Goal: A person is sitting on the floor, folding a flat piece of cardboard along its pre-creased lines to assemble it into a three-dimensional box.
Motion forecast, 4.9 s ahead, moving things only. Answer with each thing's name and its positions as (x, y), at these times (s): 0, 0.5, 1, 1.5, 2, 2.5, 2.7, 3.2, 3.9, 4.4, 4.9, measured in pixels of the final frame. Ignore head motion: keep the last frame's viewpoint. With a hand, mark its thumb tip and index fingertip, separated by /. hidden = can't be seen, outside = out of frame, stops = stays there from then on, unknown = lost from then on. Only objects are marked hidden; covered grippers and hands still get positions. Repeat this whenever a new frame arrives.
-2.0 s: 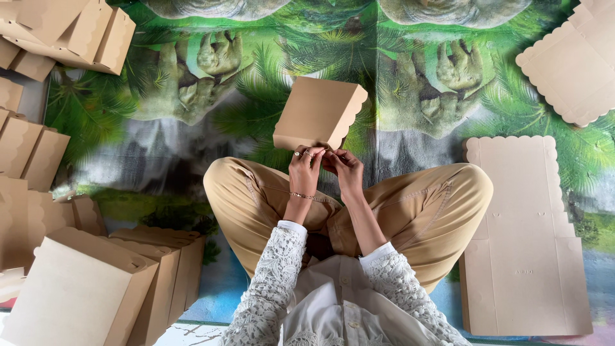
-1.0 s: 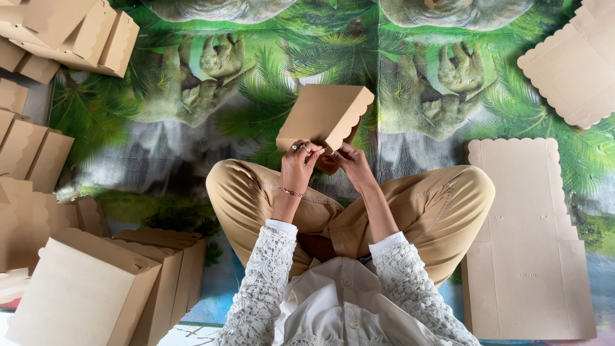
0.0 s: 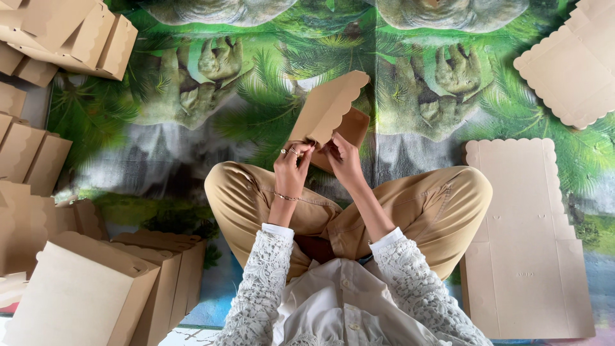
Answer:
brown cardboard box with scalloped lid: (332, 120) (337, 122) (324, 122) (323, 125) (321, 124) (326, 127) (339, 124) (377, 131) (367, 141) stops
left hand: (312, 148)/(310, 149) (310, 140)/(309, 140) (296, 140)/(292, 144) (292, 140)/(286, 135) (287, 143)/(284, 142) (288, 130)/(287, 133) (298, 123)/(298, 125) (313, 111)/(311, 113) (306, 138)/(306, 137) (310, 139)/(309, 140) (316, 143)/(315, 145)
right hand: (323, 144)/(318, 145) (326, 138)/(322, 141) (303, 136)/(302, 135) (302, 136)/(301, 137) (296, 138)/(295, 139) (297, 132)/(297, 130) (309, 124)/(308, 120) (330, 111)/(328, 108) (318, 136)/(313, 133) (317, 142)/(318, 137) (322, 146)/(321, 141)

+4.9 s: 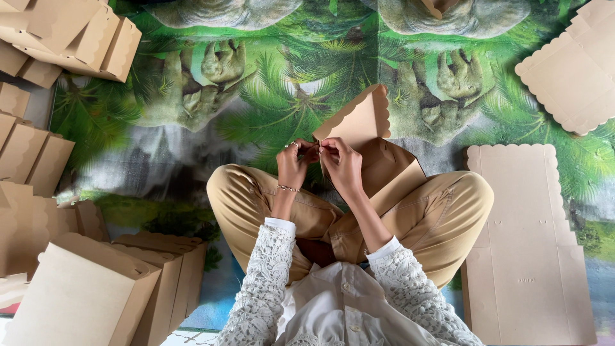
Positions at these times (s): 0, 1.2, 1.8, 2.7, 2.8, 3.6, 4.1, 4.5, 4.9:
brown cardboard box with scalloped lid: (370, 149) (370, 152) (371, 150) (356, 150) (349, 149) (338, 128) (332, 130) stops
left hand: (318, 147)/(317, 149) (316, 155)/(313, 148) (322, 141)/(310, 131) (335, 144)/(318, 140) (336, 152)/(320, 148) (353, 140)/(353, 141) (349, 147)/(351, 148) (346, 147)/(349, 149) (341, 148)/(340, 148)
right hand: (323, 149)/(322, 145) (338, 152)/(319, 144) (327, 154)/(322, 140) (391, 122)/(389, 112) (388, 121)/(387, 114) (364, 142)/(367, 132) (361, 147)/(361, 136) (360, 146)/(357, 137) (357, 144)/(355, 138)

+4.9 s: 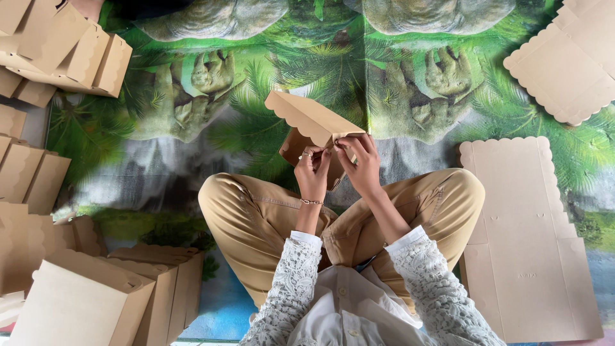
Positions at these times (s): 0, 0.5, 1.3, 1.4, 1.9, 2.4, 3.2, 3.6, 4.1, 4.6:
right hand: (341, 148)/(338, 141) (336, 146)/(336, 142) (335, 151)/(338, 148) (334, 152)/(337, 149) (325, 149)/(321, 137) (330, 152)/(323, 138) (330, 147)/(327, 148) (328, 150)/(325, 149) (331, 148)/(329, 150) (325, 154)/(320, 151)

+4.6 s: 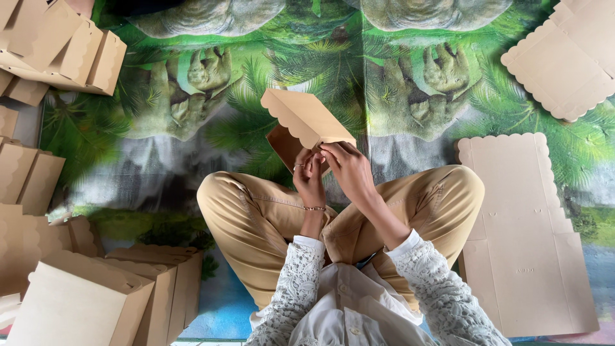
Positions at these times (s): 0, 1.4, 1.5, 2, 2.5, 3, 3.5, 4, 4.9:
brown cardboard box with scalloped lid: (307, 129) (306, 129) (306, 129) (310, 125) (309, 128) (313, 135) (314, 139) (321, 130) (322, 121)
left hand: (317, 154)/(315, 147) (319, 150)/(318, 149) (319, 150)/(318, 149) (317, 152)/(308, 146) (316, 157)/(314, 163) (345, 178)/(333, 189) (282, 131)/(266, 125) (287, 139)/(274, 141) (280, 127)/(274, 138)
right hand: (326, 151)/(321, 149) (329, 146)/(326, 146) (329, 147)/(326, 146) (336, 171)/(320, 157) (350, 170)/(339, 155) (349, 154)/(361, 154) (319, 171)/(345, 168) (338, 159)/(350, 157) (335, 149)/(350, 146)

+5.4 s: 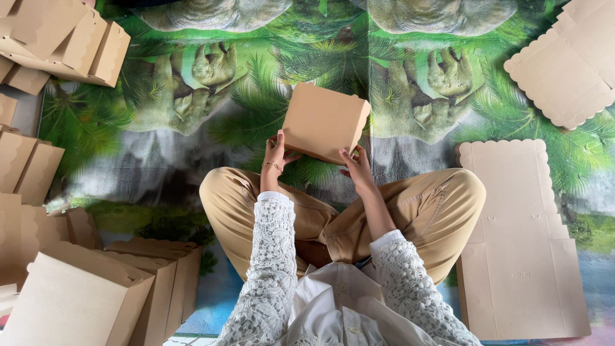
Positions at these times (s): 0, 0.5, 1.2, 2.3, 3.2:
left hand: (280, 129)/(280, 137) (283, 131)/(283, 135) (280, 128)/(281, 135) (284, 132)/(279, 130) (300, 119)/(295, 109)
right hand: (341, 149)/(354, 147) (340, 148)/(351, 148) (340, 148)/(348, 149) (347, 144)/(353, 146) (347, 128)/(364, 113)

